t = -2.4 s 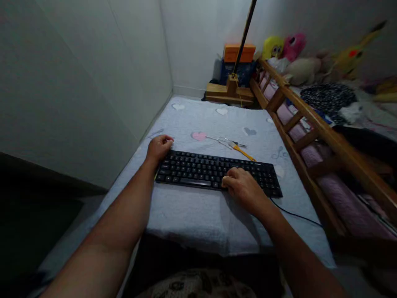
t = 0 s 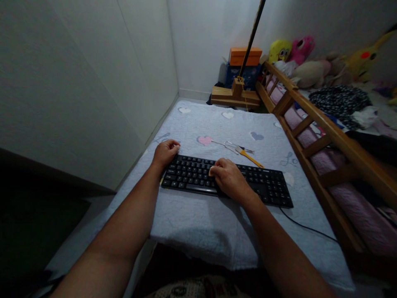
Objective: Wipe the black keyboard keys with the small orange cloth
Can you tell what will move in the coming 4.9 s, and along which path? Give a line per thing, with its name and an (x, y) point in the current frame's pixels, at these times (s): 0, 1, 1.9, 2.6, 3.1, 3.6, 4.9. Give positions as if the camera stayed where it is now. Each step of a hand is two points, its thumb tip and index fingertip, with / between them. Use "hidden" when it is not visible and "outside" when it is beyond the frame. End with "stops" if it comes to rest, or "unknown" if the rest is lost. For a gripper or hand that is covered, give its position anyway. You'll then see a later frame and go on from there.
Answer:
small orange cloth: (211, 172) (227, 170) (225, 165) (245, 167) (239, 166) (242, 166) (224, 171)
left hand: (179, 147)/(179, 148) (179, 147)/(179, 148) (180, 147)/(179, 148) (181, 148)/(179, 148) (180, 148)/(179, 148) (180, 148)/(179, 148) (211, 176)/(211, 166)
right hand: (216, 173)/(211, 177) (229, 168)/(226, 173) (230, 165)/(223, 167) (250, 166)/(244, 168) (245, 166)/(238, 169) (248, 166)/(241, 168) (227, 167)/(231, 166)

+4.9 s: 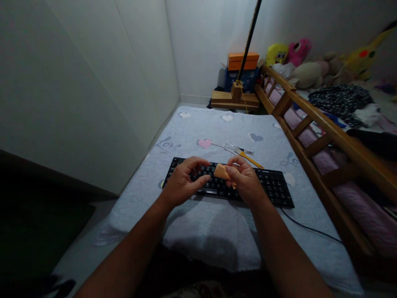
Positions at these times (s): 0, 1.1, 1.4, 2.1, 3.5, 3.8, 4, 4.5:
small orange cloth: (221, 172) (209, 177) (199, 166) (215, 156) (221, 164) (223, 165) (223, 167) (211, 163)
left hand: (209, 177)/(209, 168) (206, 171)/(202, 168) (200, 158)/(195, 155) (214, 156)/(217, 156) (220, 165)/(223, 166) (221, 165)/(225, 167) (221, 167)/(225, 170) (209, 163)/(212, 165)
right hand: (225, 168)/(229, 167) (214, 177)/(214, 177) (218, 170)/(219, 173) (283, 161)/(282, 162) (284, 166)/(283, 168) stops

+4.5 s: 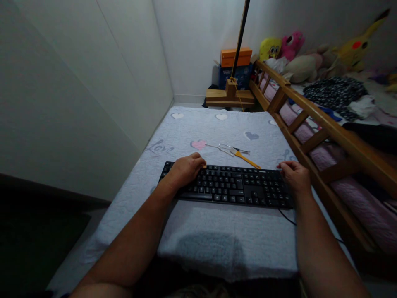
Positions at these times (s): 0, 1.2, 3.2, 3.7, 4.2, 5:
small orange cloth: (205, 166) (202, 168) (179, 164) (168, 162) (169, 162) (205, 167)
left hand: (202, 166)/(206, 168) (198, 168)/(203, 170) (177, 165)/(177, 167) (166, 164)/(167, 166) (168, 163)/(168, 164) (202, 168)/(205, 169)

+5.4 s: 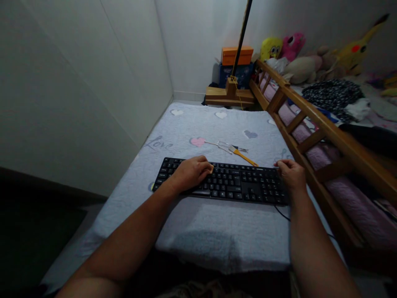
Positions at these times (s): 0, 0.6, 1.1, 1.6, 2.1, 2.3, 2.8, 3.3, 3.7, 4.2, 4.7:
small orange cloth: (211, 170) (196, 165) (209, 167) (205, 168) (199, 167) (192, 166) (206, 166) (195, 166) (185, 165) (170, 161) (190, 166)
left hand: (209, 171)/(211, 172) (194, 167)/(196, 169) (206, 171)/(209, 171) (201, 170)/(203, 171) (196, 169)/(198, 170) (189, 168)/(191, 169) (205, 169)/(206, 169) (191, 169)/(195, 170) (181, 167)/(184, 169) (170, 162)/(168, 164) (189, 169)/(192, 169)

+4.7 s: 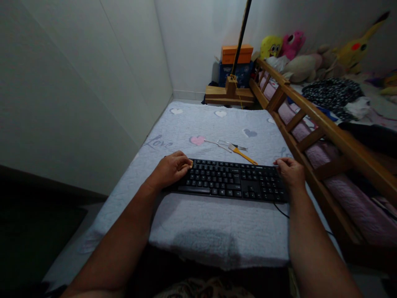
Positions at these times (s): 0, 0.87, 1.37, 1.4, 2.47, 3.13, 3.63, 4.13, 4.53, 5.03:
small orange cloth: (190, 165) (169, 162) (168, 159) (169, 159) (175, 157) (200, 166) (183, 163) (168, 162) (177, 160) (211, 170)
left hand: (188, 167)/(192, 167) (168, 164)/(167, 166) (166, 161)/(166, 163) (167, 162)/(167, 164) (173, 159)/(175, 160) (198, 168)/(202, 169) (180, 166)/(183, 167) (166, 166)/(169, 166) (174, 164)/(179, 164) (209, 171)/(213, 172)

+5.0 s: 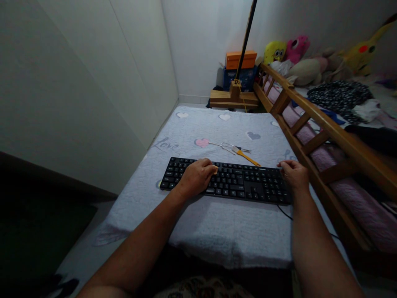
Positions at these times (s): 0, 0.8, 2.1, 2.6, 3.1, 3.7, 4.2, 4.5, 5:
small orange cloth: (215, 171) (202, 170) (197, 170) (179, 167) (168, 166) (168, 167) (183, 168) (176, 167) (191, 165)
left hand: (213, 171)/(217, 173) (200, 172)/(202, 173) (194, 172)/(197, 173) (176, 170)/(179, 170) (166, 167)/(169, 168) (166, 168)/(168, 169) (178, 172)/(184, 171) (173, 170)/(177, 170) (188, 169)/(193, 167)

